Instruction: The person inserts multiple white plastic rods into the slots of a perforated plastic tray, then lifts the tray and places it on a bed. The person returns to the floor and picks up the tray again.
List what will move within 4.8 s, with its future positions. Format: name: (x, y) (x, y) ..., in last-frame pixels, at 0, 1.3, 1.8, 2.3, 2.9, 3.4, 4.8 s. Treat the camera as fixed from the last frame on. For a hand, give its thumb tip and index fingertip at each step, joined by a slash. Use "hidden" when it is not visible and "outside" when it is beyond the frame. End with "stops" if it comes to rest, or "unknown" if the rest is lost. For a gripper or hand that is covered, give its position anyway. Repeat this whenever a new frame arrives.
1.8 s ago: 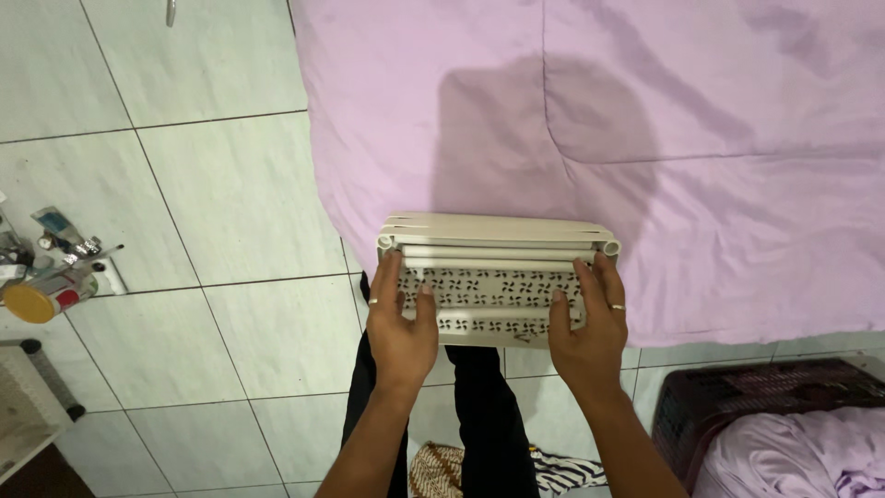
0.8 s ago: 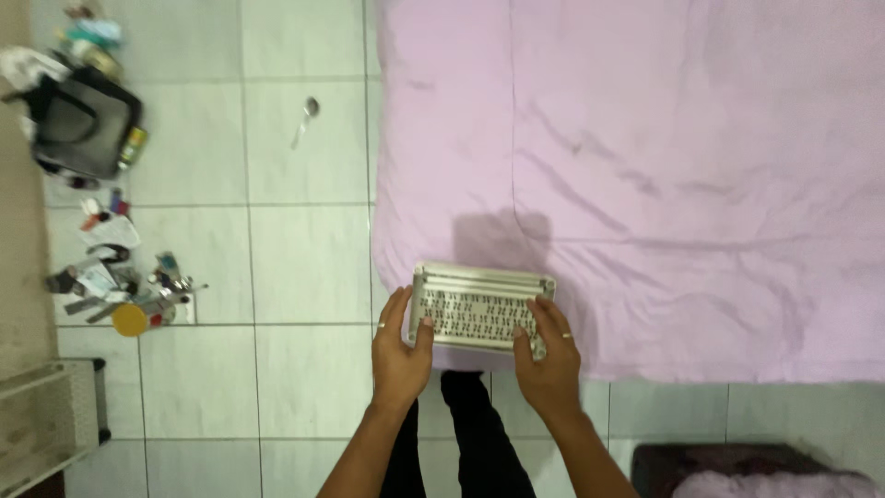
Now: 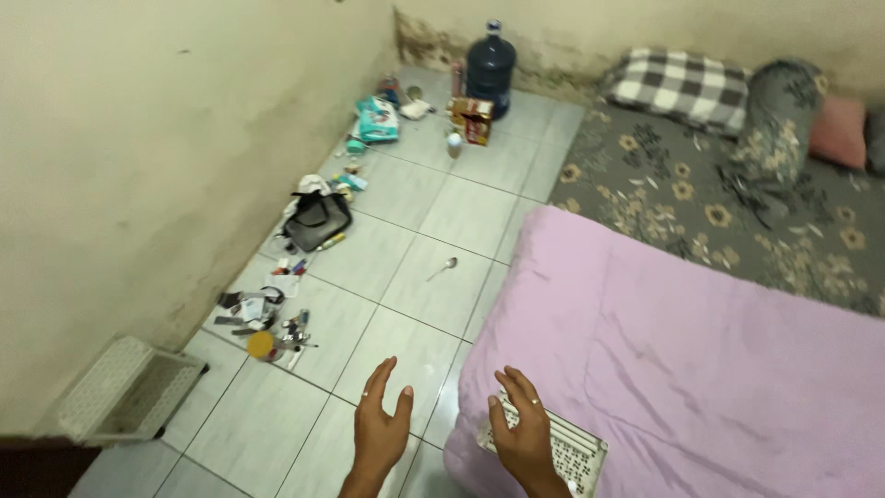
left hand: (407, 389)/(393, 359) (49, 438)/(12, 421) (31, 419)/outside outside outside outside (53, 400)/(33, 398)
right hand: (493, 399)/(499, 373) (95, 374)/(79, 348) (30, 359)/(12, 337) outside outside outside (80, 348)/(75, 344)

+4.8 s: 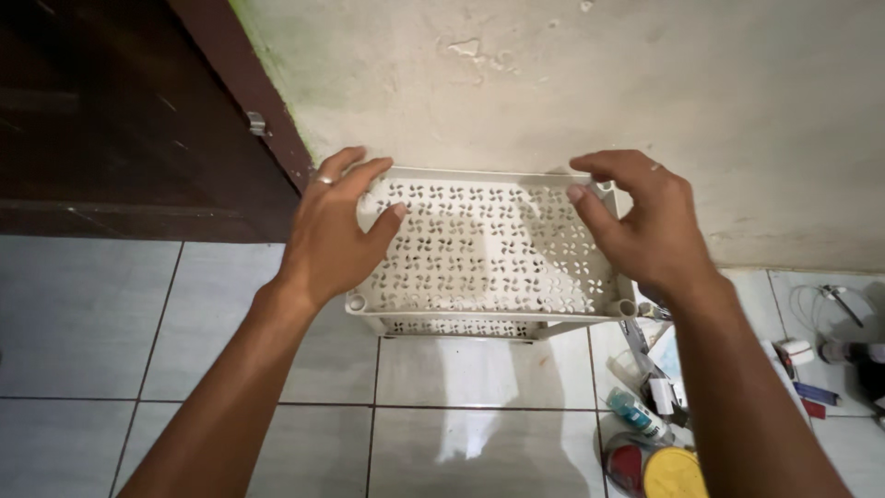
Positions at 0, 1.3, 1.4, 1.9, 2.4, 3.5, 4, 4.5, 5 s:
left hand: (395, 210)/(382, 159) (338, 304)/(364, 281) (341, 318)/(367, 297) (371, 313)/(379, 315) (368, 309)/(381, 298) (349, 303)/(381, 311) (362, 294)/(393, 291) (368, 310)/(398, 297) (385, 311)/(389, 319)
right hand: (574, 190)/(575, 164) (444, 363)/(440, 329) (392, 367)/(386, 339) (377, 325)/(339, 306) (377, 326)/(349, 295) (389, 338)/(371, 284) (349, 326)/(323, 300) (351, 331)/(329, 303) (361, 322)/(347, 306)

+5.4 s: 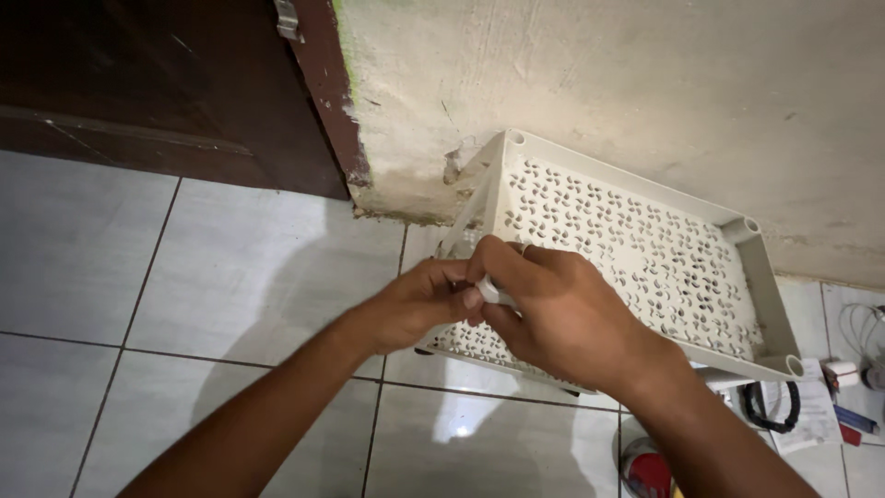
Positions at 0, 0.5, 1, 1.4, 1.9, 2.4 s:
white perforated plastic tiered rack: (626, 257) (638, 268) (635, 266) (634, 269) (664, 335) (587, 302)
left hand: (481, 293)/(490, 305) (477, 290)/(499, 280) (489, 299)/(508, 267) (476, 291)/(498, 272) (516, 339)/(510, 336) (434, 304)/(445, 298)
right hand: (480, 305)/(483, 279) (483, 316)/(475, 269) (490, 301)/(487, 279) (477, 297)/(479, 276) (518, 361)/(525, 276) (698, 311)/(725, 238)

